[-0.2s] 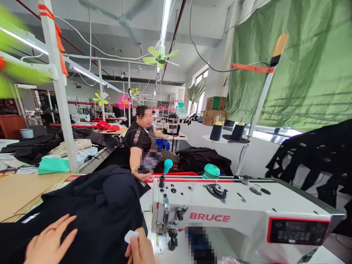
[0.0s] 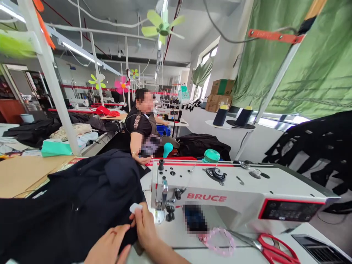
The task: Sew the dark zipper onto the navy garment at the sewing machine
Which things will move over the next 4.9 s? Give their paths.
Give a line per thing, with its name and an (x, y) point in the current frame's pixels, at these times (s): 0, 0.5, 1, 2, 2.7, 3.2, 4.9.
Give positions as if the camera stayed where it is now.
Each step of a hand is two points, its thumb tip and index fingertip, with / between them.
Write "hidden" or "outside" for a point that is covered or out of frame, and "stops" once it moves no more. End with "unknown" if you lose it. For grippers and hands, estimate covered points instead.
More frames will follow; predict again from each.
navy garment: (83, 205) (65, 211) (47, 224) (68, 230) (65, 244) (69, 232) (94, 206)
white tailor's chalk: (135, 208) (131, 212) (104, 236) outside (134, 263) (142, 260) (112, 208)
dark zipper with metal teeth: hidden hidden hidden outside outside outside (85, 234)
left hand: (126, 242)/(128, 226) (127, 251)/(129, 250) outside outside outside outside unknown
right hand: (138, 208)/(134, 215) (133, 214)/(131, 219) (105, 238)/(109, 235) outside (139, 257)/outside (144, 262)/outside (113, 208)/(112, 209)

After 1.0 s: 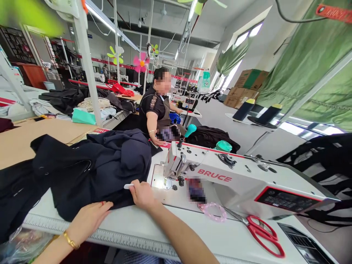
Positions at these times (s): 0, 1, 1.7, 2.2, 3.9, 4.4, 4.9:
navy garment: (91, 169) (104, 176) (105, 183) (106, 177) (127, 162) (129, 164) (125, 166)
white tailor's chalk: (128, 186) (141, 218) (150, 205) (156, 204) (141, 167) (142, 181) (150, 172)
dark zipper with metal teeth: hidden (130, 221) (94, 234) (132, 232) (122, 178) (126, 178) (136, 188)
left hand: (108, 209)/(112, 206) (110, 231)/(126, 222) (146, 224)/(148, 219) (115, 237)/(123, 232) unknown
right hand: (130, 187)/(131, 186) (145, 222)/(142, 224) (155, 203)/(152, 210) (158, 206)/(155, 211) (140, 167)/(138, 168) (141, 183)/(137, 183) (150, 174)/(148, 172)

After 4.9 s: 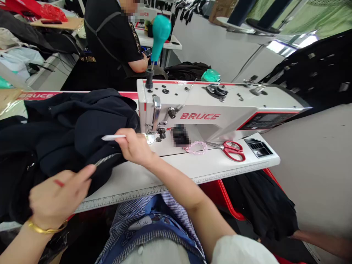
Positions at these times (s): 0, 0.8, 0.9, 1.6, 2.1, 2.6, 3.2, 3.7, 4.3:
navy garment: (69, 139) (78, 147) (79, 148) (77, 148) (78, 149) (75, 151) (68, 163) (59, 168) (66, 152)
white tailor's chalk: (112, 137) (149, 164) (147, 169) (139, 179) (139, 181) (156, 179) (221, 157) (219, 153) (219, 153)
dark zipper with metal teeth: (106, 159) (141, 173) (140, 175) (142, 174) (142, 175) (144, 174) (142, 174) (156, 165) (151, 161)
left hand: (89, 176)/(96, 163) (127, 188)/(139, 181) (125, 187)/(138, 180) (126, 187)/(136, 182) (126, 187)/(136, 182) (127, 188)/(136, 183) (125, 190)/(132, 185) (155, 167)/(158, 163) (150, 162)/(153, 166)
right hand: (115, 138)/(115, 136) (152, 164)/(150, 167) (150, 169)/(148, 169) (141, 181)/(137, 175) (143, 182)/(137, 177) (159, 181)/(154, 175) (220, 158)/(221, 151) (171, 175)/(165, 172) (159, 169)/(148, 158)

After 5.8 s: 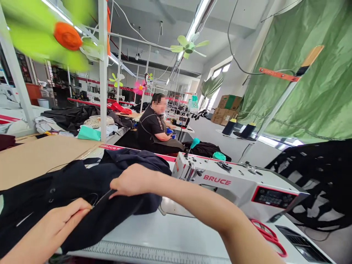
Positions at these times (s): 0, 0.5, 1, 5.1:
navy garment: (93, 194) (110, 198) (110, 201) (143, 176)
dark zipper with metal teeth: (102, 198) (115, 166) (134, 177) (151, 211)
right hand: (109, 196)/(118, 186) (139, 146)/(135, 143) (121, 196)/(117, 193) (150, 198)/(151, 198)

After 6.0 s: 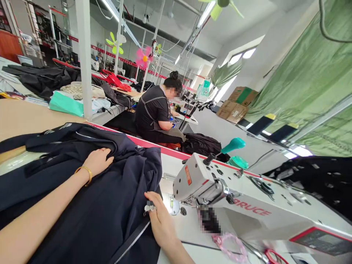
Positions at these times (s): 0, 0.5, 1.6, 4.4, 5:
navy garment: (93, 191) (105, 181) (105, 178) (98, 214) (75, 206)
dark zipper with metal teeth: (135, 241) (140, 235) (143, 233) outside outside
right hand: (152, 208)/(144, 195) (149, 214)/(141, 197) (148, 217)/(140, 198) (152, 262)/(152, 258) (156, 219)/(145, 212)

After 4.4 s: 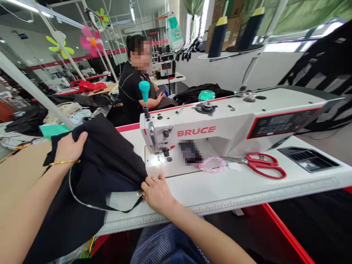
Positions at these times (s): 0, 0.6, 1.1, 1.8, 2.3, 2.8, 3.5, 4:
navy garment: (88, 183) (80, 186) (67, 184) (78, 181) (112, 175) (101, 175) (81, 185) (75, 194)
dark zipper with metal teeth: (105, 210) (124, 210) (82, 218) (120, 229) (123, 220) (125, 222) (127, 213) (128, 231)
right hand: (143, 194)/(144, 192) (137, 172)/(130, 172) (117, 187)/(108, 187) (123, 196)/(112, 192) (121, 191)/(116, 185) (125, 188)/(118, 180) (130, 191)/(119, 188) (133, 201)/(123, 193)

